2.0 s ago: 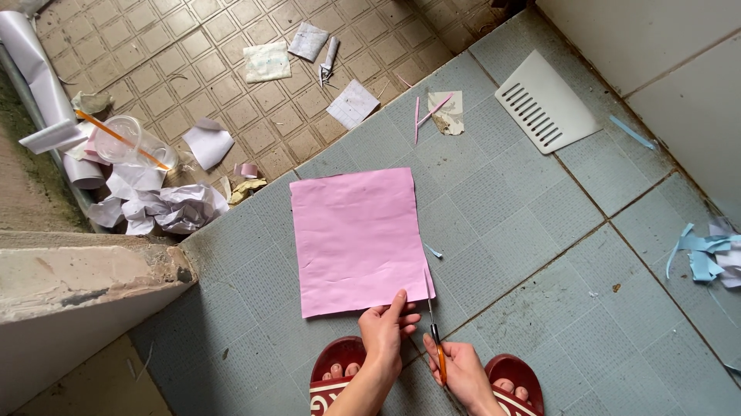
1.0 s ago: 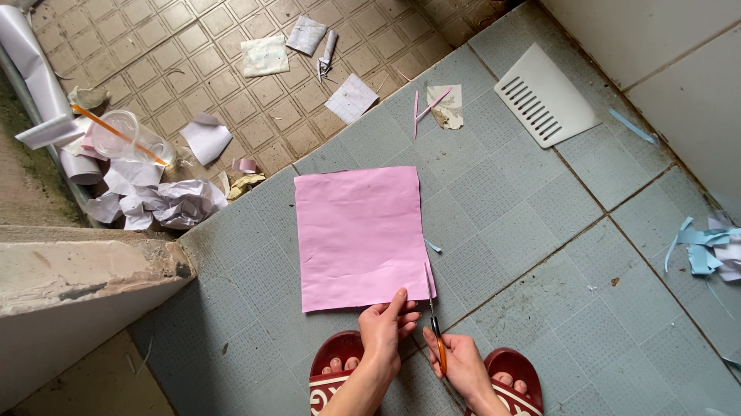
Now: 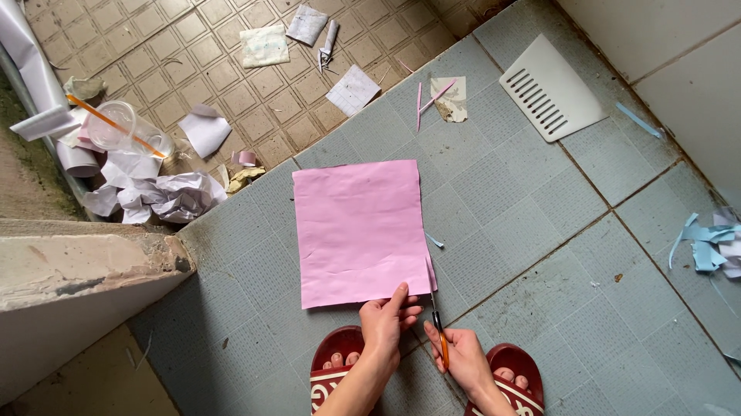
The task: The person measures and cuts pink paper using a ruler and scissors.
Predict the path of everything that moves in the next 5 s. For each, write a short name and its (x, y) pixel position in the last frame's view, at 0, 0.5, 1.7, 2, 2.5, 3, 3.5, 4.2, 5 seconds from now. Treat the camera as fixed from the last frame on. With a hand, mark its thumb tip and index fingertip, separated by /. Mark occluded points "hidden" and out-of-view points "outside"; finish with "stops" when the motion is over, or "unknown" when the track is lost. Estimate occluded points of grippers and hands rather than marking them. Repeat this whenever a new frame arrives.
pink paper sheet: (361, 235) (363, 238) (365, 245) (367, 247) (364, 250) (365, 252) (368, 252) (369, 254) (367, 259)
left hand: (405, 285)/(412, 297) (408, 290)/(414, 302) (411, 297)/(417, 310) (412, 301)/(419, 313) (411, 302)/(415, 316) (409, 304)/(413, 318) (409, 308)/(407, 323) (410, 310)/(401, 334) (409, 314)/(402, 335)

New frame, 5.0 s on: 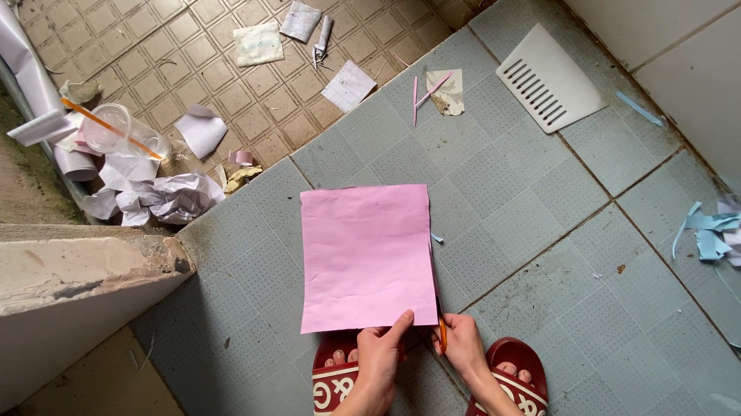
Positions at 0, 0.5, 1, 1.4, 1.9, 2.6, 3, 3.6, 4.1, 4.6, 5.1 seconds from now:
orange-handled scissors: (440, 312) (438, 309) (439, 307) (438, 310) (437, 310) (436, 301) (438, 305) (439, 301) (435, 294) stops
left hand: (410, 312)/(404, 333) (410, 313)/(405, 334) (408, 315)/(407, 335) (409, 316)/(407, 333) (408, 318)/(410, 329) (407, 321)/(409, 321) (409, 325)/(412, 326) (409, 328)/(410, 326) stops
right hand: (429, 320)/(435, 342) (428, 318)/(435, 340) (430, 319)/(434, 337) (425, 318)/(429, 339) (423, 316)/(429, 338) (425, 312)/(425, 328) (426, 311)/(420, 323) (425, 304)/(421, 316) (421, 298)/(419, 312) (422, 291)/(421, 307) (422, 285)/(423, 303)

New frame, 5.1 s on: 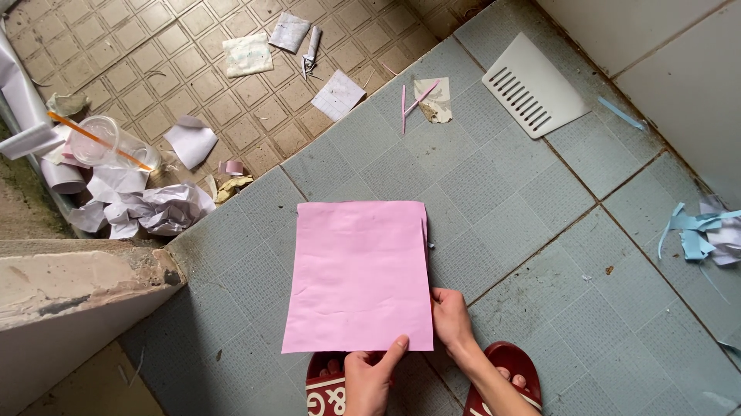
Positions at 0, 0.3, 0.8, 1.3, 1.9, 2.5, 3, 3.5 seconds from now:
pink paper sheet: (360, 275) (360, 278) (360, 280) (360, 282) (360, 283) (364, 281) (355, 282) (342, 285)
orange-handled scissors: (432, 297) (432, 294) (433, 289) (430, 285) (429, 280) (434, 260) stops
left hand: (404, 339)/(404, 342) (404, 339)/(403, 336) (407, 342)/(404, 335) (406, 343)/(403, 338) (406, 347)/(404, 341) (405, 346)/(404, 346) (390, 333)/(391, 365) (389, 339)/(394, 342)
right hand: (415, 291)/(417, 310) (415, 290)/(416, 306) (415, 287)/(414, 302) (417, 286)/(414, 299) (416, 281)/(413, 297) (422, 271)/(425, 288) (427, 278)/(438, 293) (435, 280)/(441, 286)

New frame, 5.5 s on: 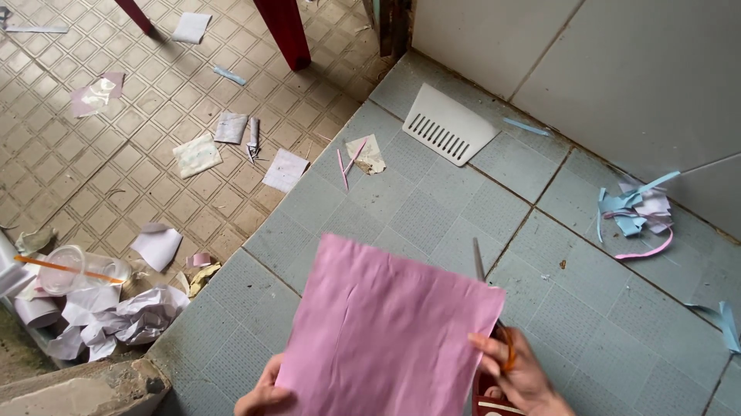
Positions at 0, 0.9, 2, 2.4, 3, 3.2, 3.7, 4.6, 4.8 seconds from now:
pink paper sheet: (388, 335) (356, 307) (339, 315) (333, 316) (325, 321) (321, 305) (306, 300) stops
orange-handled scissors: (491, 306) (434, 256) (450, 313) (430, 316) (431, 315) (420, 312) (432, 351) (412, 369) (413, 369)
left hand: outside/(304, 367) (287, 353)/(274, 329) (327, 371)/(322, 353) (308, 368)/(306, 354) (288, 375)/(294, 352) (280, 409)/(319, 358) (367, 338)/(369, 340) (375, 333)/(376, 341) (376, 333)/(377, 341)
right hand: (472, 340)/(481, 345) (422, 275)/(436, 289) (429, 323)/(427, 326) (415, 342)/(417, 341) (412, 342)/(413, 337) (401, 337)/(402, 331) (426, 365)/(437, 388) (407, 380)/(421, 411) (407, 380)/(422, 409)

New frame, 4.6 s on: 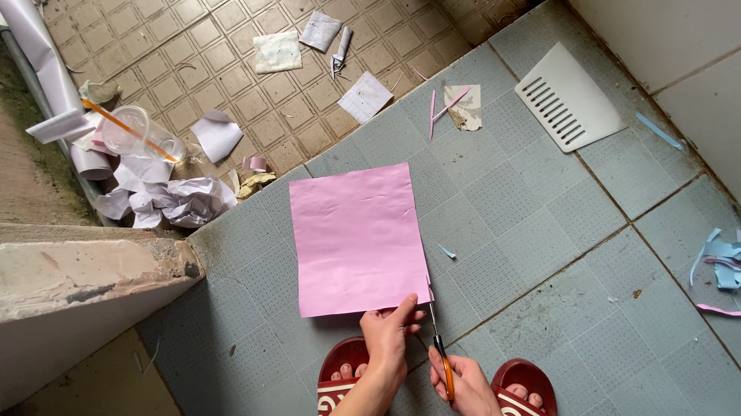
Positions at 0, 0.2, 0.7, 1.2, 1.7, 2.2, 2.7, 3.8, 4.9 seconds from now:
left hand: (415, 294)/(413, 302) (415, 295)/(413, 303) (418, 297)/(416, 306) (417, 297)/(415, 307) (409, 293)/(409, 307) (410, 294)/(410, 307) (415, 298)/(405, 312) (418, 302)/(410, 316) (419, 305)/(411, 319)

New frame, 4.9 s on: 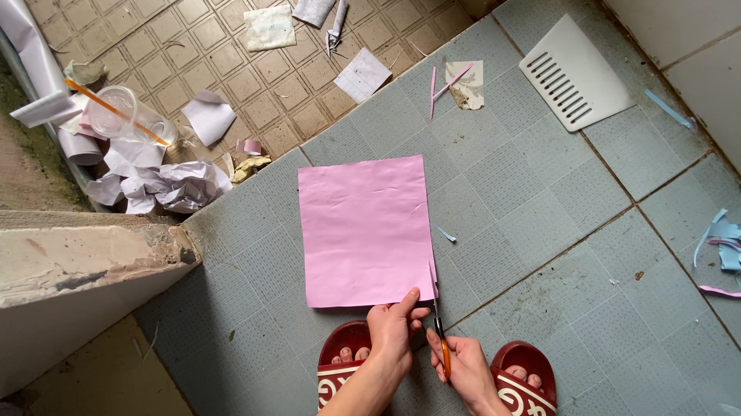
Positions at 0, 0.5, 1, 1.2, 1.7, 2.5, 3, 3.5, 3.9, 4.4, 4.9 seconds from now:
pink paper sheet: (367, 232) (366, 235) (367, 236) (366, 238) (366, 239) (365, 242) (366, 244) (372, 239) (381, 239) stops
orange-handled scissors: (439, 325) (439, 323) (440, 324) (439, 324) (440, 323) (440, 322) (440, 322) (447, 322) (455, 319) (456, 318) (458, 325)
left hand: (417, 289)/(409, 303) (417, 292)/(409, 306) (418, 292)/(409, 306) (418, 295)/(409, 309) (418, 295)/(412, 313) (391, 295)/(390, 316) (390, 299)/(389, 321) (327, 297)/(328, 303) (345, 277)/(343, 270) (356, 289)/(350, 275) (352, 288)/(348, 276)
right hand: (430, 332)/(434, 362) (430, 328)/(435, 361) (429, 329)/(435, 361) (429, 327)/(434, 360) (428, 328)/(434, 360) (425, 328)/(433, 358) (423, 328)/(433, 358) (434, 327)/(442, 357) (440, 328)/(448, 358) (441, 328)/(449, 356) (443, 336)/(450, 363)

